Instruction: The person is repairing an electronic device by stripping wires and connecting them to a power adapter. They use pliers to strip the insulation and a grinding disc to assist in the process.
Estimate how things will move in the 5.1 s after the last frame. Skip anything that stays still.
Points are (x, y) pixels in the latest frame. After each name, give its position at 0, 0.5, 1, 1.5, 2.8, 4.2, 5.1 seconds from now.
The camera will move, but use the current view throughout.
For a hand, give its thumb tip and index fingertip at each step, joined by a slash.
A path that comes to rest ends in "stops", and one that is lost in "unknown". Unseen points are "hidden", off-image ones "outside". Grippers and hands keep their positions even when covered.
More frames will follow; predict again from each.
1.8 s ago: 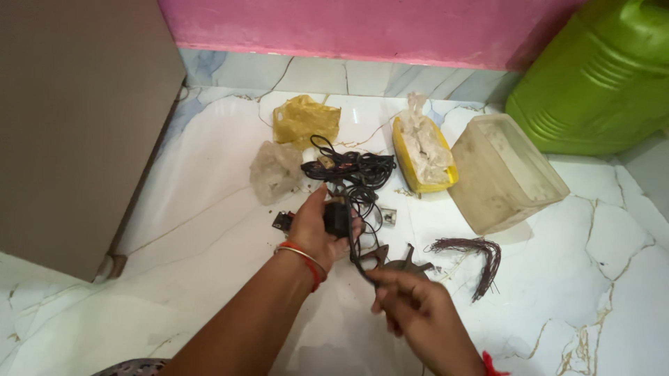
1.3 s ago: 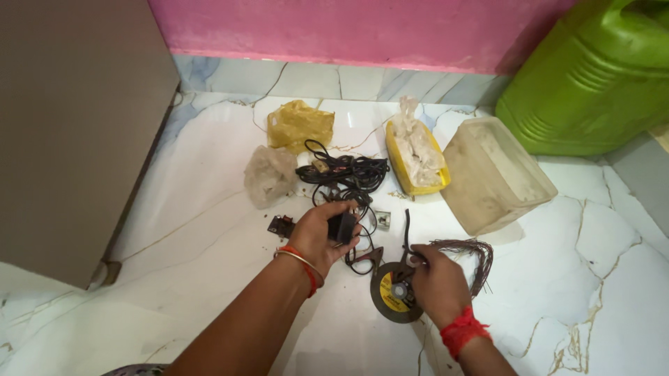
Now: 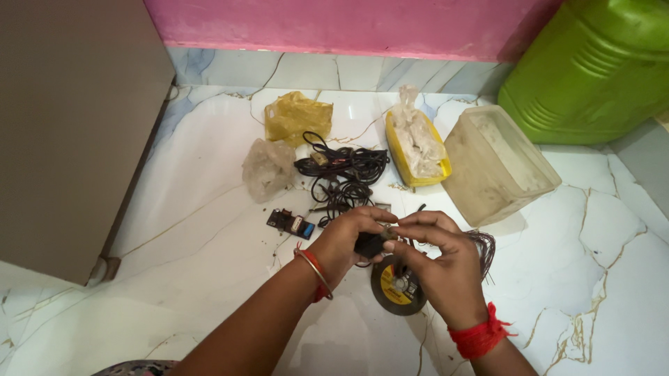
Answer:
black power adapter: (370, 243) (371, 245) (350, 225) (357, 231) (366, 219) (363, 222) (356, 216)
rusty metal pliers: hidden hidden (374, 251) (375, 252) (437, 212) (414, 219) (403, 231)
left hand: (377, 226)/(392, 218) (378, 226)/(391, 221) (354, 207)/(357, 214) (366, 219)/(368, 216) (382, 238)/(377, 214) (366, 200)/(374, 208) (383, 225)/(370, 210)
right hand: (392, 250)/(393, 231) (390, 248)/(392, 232) (373, 293)/(368, 267) (378, 275)/(377, 268) (448, 223)/(437, 210) (433, 217)/(424, 212) (421, 224)/(408, 226)

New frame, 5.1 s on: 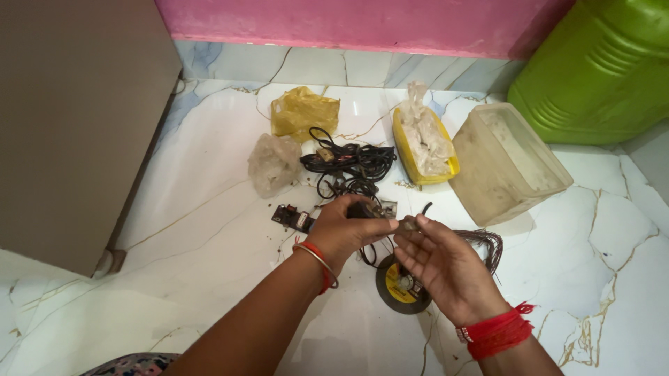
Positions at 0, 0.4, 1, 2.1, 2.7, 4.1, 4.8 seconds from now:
black power adapter: (363, 212) (374, 222) (377, 224) (380, 230) (381, 230) (376, 202) (385, 211)
rusty metal pliers: (410, 228) (430, 216) (427, 211) (421, 229) (422, 233) (431, 236) (421, 243)
left hand: (390, 221)/(376, 206) (381, 196)/(385, 210) (379, 194)/(384, 220) (386, 202)/(389, 225) (389, 202)/(385, 227) (390, 196)/(382, 199) (404, 219)/(403, 207)
right hand: (428, 220)/(415, 223) (454, 212)/(449, 201) (447, 218)/(451, 189) (442, 209)/(429, 203) (447, 206)/(428, 218) (427, 252)/(432, 256) (419, 258)/(436, 277)

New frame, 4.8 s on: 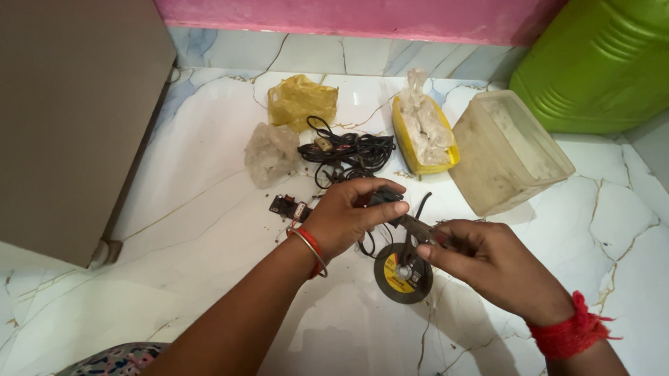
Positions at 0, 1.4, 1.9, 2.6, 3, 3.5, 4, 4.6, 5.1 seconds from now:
black power adapter: (386, 201) (377, 201) (369, 199) (378, 213) (378, 213) (371, 210) (369, 206) (368, 204) (362, 202)
rusty metal pliers: (422, 233) (418, 235) (428, 227) (409, 235) (411, 232) (404, 226) (401, 225) (399, 220) (419, 214)
left hand: (405, 208)/(403, 196) (408, 213)/(385, 193) (375, 175)/(376, 193) (388, 183)/(387, 212) (387, 193)/(377, 215) (377, 185)/(371, 209) (374, 182)/(371, 209) (371, 179)/(366, 201) (357, 179)/(362, 197)
right hand: (420, 248)/(436, 267) (402, 239)/(427, 258) (410, 237)/(437, 252) (398, 256)/(419, 248) (396, 252)/(422, 236) (393, 242)/(414, 229) (388, 238)/(412, 233) (385, 234)/(411, 231) (406, 231)/(430, 227)

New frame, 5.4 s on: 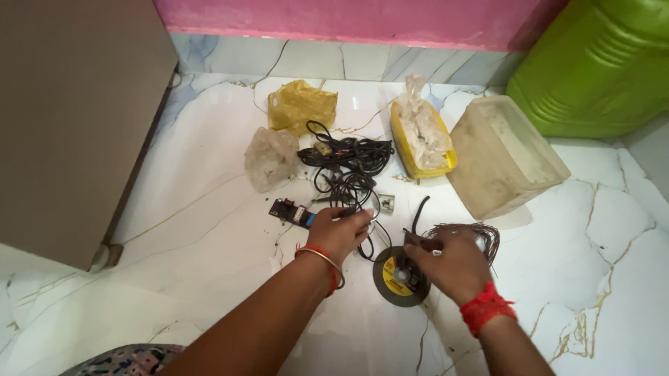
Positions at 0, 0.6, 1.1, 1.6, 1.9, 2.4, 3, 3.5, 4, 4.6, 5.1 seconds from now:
black power adapter: (347, 215) (356, 234) (347, 233) (346, 234) (344, 237) (332, 224) (338, 224) (340, 217) (344, 218) (348, 206) (361, 212)
short thick black cable: (415, 222) (415, 222) (415, 222) (415, 222) (415, 222) (415, 222) (409, 227) (403, 224) (447, 210) (463, 223) (406, 266)
rusty metal pliers: (421, 243) (409, 252) (407, 254) (399, 250) stops
left hand: (368, 210)/(355, 212) (363, 247)/(358, 227) (350, 251)/(350, 221) (351, 252)/(350, 223) (348, 257)/(347, 224) (340, 240)/(331, 219) (348, 241)/(342, 216) (350, 235)/(340, 207) (352, 237)/(342, 208) (353, 225)/(348, 192) (363, 228)/(363, 196)
right hand: (408, 248)/(430, 246) (391, 265)/(416, 255) (407, 265)/(408, 244) (425, 262)/(416, 244) (422, 274)/(424, 239) (415, 279)/(412, 260) (422, 270)/(411, 250) (440, 256)/(435, 241) (460, 252)/(459, 243) (460, 278)/(461, 259) (414, 280)/(413, 261)

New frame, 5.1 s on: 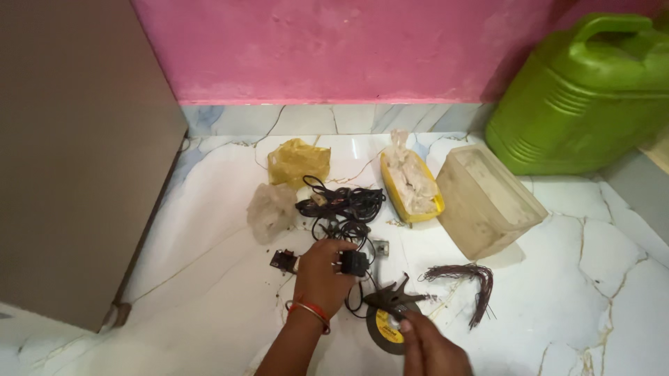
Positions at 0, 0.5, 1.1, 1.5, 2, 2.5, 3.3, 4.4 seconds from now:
black power adapter: (353, 262) (355, 264) (362, 261) (388, 283) (390, 290) (391, 293) stops
short thick black cable: (401, 312) (410, 259) (390, 290) (401, 350) stops
left hand: (356, 277)/(355, 247) (360, 280)/(355, 250) (371, 276)/(356, 248) (381, 267)/(384, 278) (391, 274)/(393, 291) stops
right hand: (409, 326)/(407, 307) (423, 318)/(423, 303) (408, 331)/(409, 314) (407, 317)/(413, 304) (403, 311)/(407, 277) (407, 308)/(407, 281) stops

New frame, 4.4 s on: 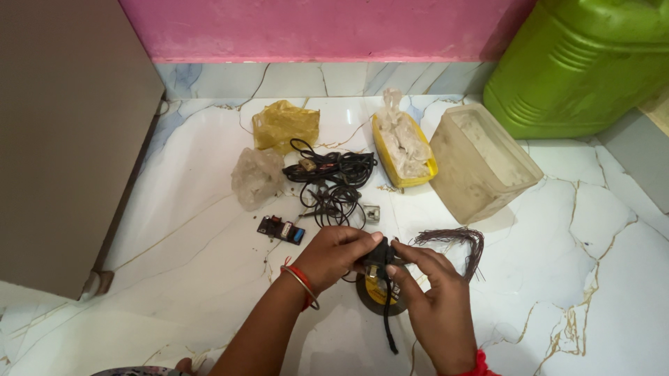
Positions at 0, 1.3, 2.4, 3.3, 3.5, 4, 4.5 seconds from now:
left hand: (378, 236)/(381, 250) (383, 253)/(385, 237) (383, 246)/(392, 241) (381, 249)/(385, 240) stops
right hand: (392, 269)/(395, 243) (396, 273)/(405, 246) (401, 268)/(418, 255) (404, 269)/(407, 251) (404, 272)/(412, 248) (403, 267)/(413, 250) (395, 270)/(405, 246)

